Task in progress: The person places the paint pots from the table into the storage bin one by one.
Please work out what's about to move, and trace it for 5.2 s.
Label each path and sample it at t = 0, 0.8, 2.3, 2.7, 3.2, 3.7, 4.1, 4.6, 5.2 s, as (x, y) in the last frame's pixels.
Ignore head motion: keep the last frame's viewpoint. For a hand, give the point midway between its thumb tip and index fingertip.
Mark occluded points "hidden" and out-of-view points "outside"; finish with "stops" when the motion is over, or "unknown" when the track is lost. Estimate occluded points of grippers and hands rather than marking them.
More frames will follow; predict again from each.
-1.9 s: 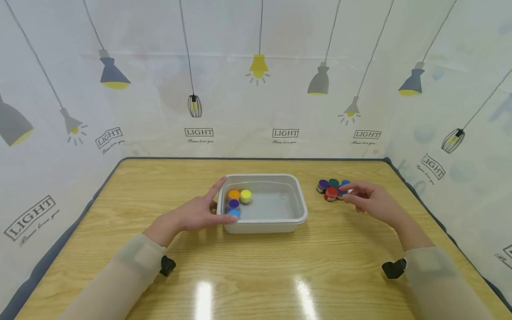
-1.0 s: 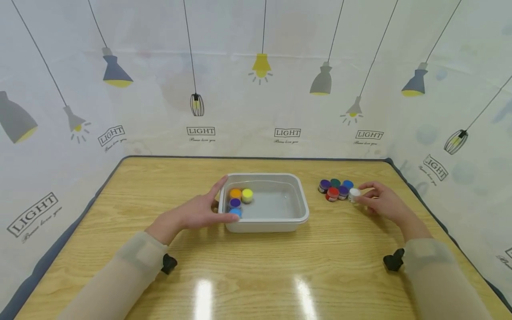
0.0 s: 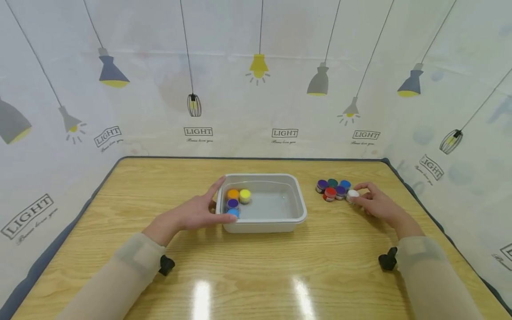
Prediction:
white-lidded paint pot: (352, 196) (353, 195) (284, 192) (261, 193) (250, 199) (248, 204) stops
right hand: (347, 192) (348, 191) (284, 191) (262, 193) (249, 197) (248, 202) (248, 202) (248, 201) (260, 187)

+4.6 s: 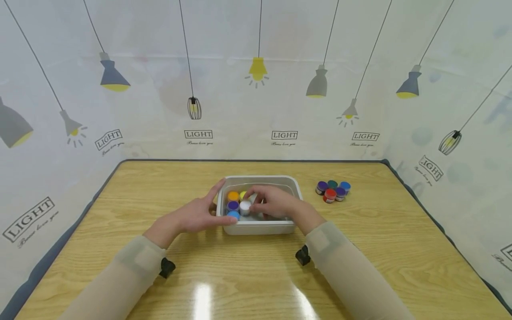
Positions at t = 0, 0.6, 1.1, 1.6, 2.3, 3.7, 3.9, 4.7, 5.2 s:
blue-lidded paint pot: (345, 187) (345, 187) (345, 187) (345, 187) (345, 187) (350, 191) (351, 190) (358, 181) (320, 179)
right hand: (248, 203) (260, 189) (303, 187) (341, 191) (343, 181) (346, 186) (347, 185) (353, 180) (318, 179)

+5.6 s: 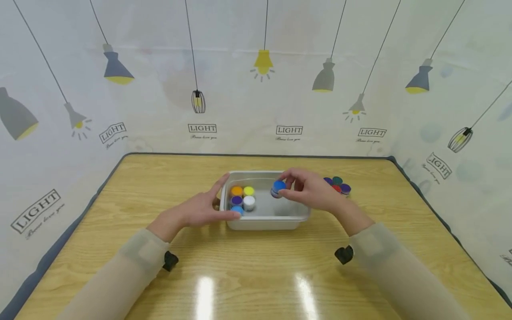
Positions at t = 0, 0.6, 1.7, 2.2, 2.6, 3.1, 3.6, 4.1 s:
blue-lidded paint pot: (278, 188) (252, 203) (249, 212) stops
right hand: (279, 188) (252, 200) (251, 209) (251, 209) (251, 208) (256, 196) (293, 188) (331, 195)

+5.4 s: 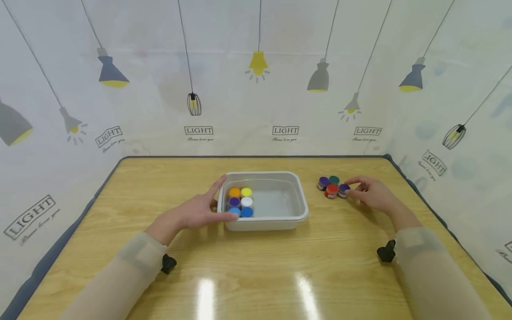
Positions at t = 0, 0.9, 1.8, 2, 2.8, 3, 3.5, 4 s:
purple-lidded paint pot: (343, 190) (347, 184) (296, 182) (285, 183) (260, 186) (260, 187) (260, 193) (260, 195)
right hand: (341, 187) (341, 182) (293, 182) (284, 183) (261, 185) (261, 186) (259, 193) (261, 194)

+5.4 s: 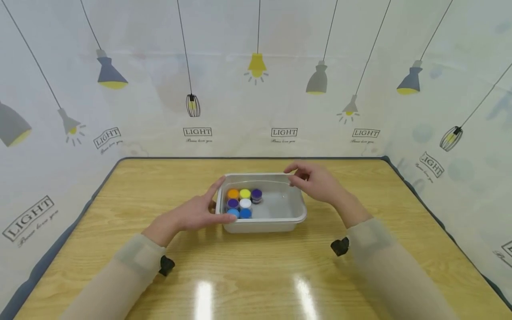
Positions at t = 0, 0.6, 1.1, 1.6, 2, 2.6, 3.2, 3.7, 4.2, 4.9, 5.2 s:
red-lidded paint pot: (330, 193) (330, 193) (330, 193) (330, 193) (330, 195) (328, 194) (301, 184) (273, 189) (262, 190) (260, 202) (260, 204)
right hand: (287, 176) (327, 190) (330, 190) (328, 190) (327, 193) (324, 193) (299, 186) (274, 189) (261, 190) (260, 201) (261, 201)

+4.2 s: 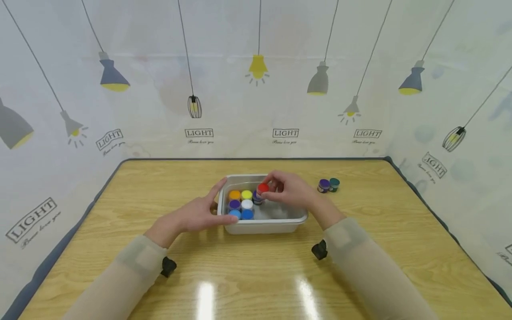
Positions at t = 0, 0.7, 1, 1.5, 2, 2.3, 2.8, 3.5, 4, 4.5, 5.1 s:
red-lidded paint pot: (263, 191) (261, 203) (261, 204) stops
right hand: (263, 191) (262, 202) (262, 202) (263, 204) (265, 206) (265, 206) (265, 194) (309, 190) (335, 196) (337, 186) (331, 180)

